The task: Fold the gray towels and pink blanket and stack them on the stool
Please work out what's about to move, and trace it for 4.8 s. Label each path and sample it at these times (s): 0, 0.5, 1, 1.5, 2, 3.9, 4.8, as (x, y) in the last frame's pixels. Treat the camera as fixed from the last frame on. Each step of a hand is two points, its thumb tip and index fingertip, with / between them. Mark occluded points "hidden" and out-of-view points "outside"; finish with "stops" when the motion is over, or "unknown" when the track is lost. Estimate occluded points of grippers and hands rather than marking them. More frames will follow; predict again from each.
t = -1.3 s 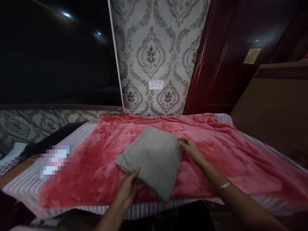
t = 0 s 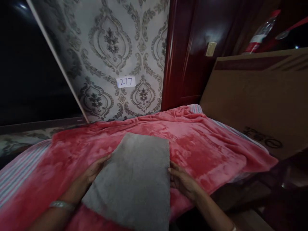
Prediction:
folded gray towel: (135, 181) (144, 153) outside hidden hidden hidden hidden
pink plush blanket: (174, 148) (174, 148) (174, 148) (174, 148) (174, 148) (174, 148) (129, 164)
right hand: (167, 170)/(163, 162) (168, 170)/(168, 149) unknown

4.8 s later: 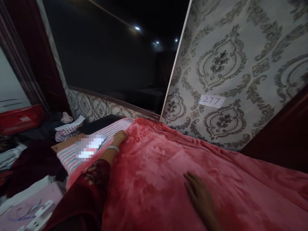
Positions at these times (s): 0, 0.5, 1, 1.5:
pink plush blanket: (178, 176) (180, 176) (189, 198) (182, 179)
left hand: (127, 134)/(124, 135) (126, 131)/(122, 132) (137, 139)/(135, 132) (138, 145)/(136, 139)

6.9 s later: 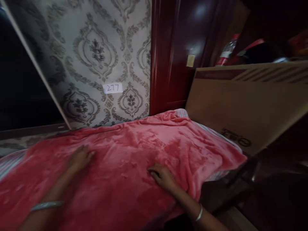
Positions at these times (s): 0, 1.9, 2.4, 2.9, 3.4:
pink plush blanket: (120, 167) (136, 152) (143, 153) (142, 155) (142, 157)
left hand: (101, 150)/(98, 147) (130, 149)/(127, 143) (130, 152)/(128, 147) (128, 154)/(126, 147) (128, 156)/(127, 146)
right hand: (152, 174)/(146, 173) (245, 141)/(247, 135) (200, 125)/(199, 122) (199, 118)/(200, 119) (197, 124)/(197, 123)

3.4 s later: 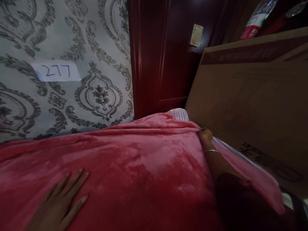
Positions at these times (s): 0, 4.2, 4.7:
pink plush blanket: (120, 180) hidden (76, 230)

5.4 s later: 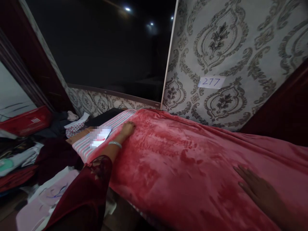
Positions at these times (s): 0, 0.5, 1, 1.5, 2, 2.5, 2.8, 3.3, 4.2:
pink plush blanket: (195, 167) (200, 169) (200, 169) (194, 162) (195, 164) (202, 169) (202, 167) (204, 173) (225, 190)
left hand: (134, 127)/(136, 127) (149, 142)/(147, 136) (148, 142)/(147, 136) (133, 132)/(130, 129) (130, 127)/(131, 129) (127, 119)/(128, 119) (129, 121)/(127, 121) (124, 127)/(118, 130) (109, 165)/(114, 163)
right hand: (240, 182)/(233, 169) (243, 185)/(235, 168) (233, 172)/(228, 168) (194, 156)/(192, 155) (196, 154)/(193, 158) (203, 151)/(198, 153) (207, 151)/(204, 151) (204, 161)/(208, 166) (239, 214)/(232, 208)

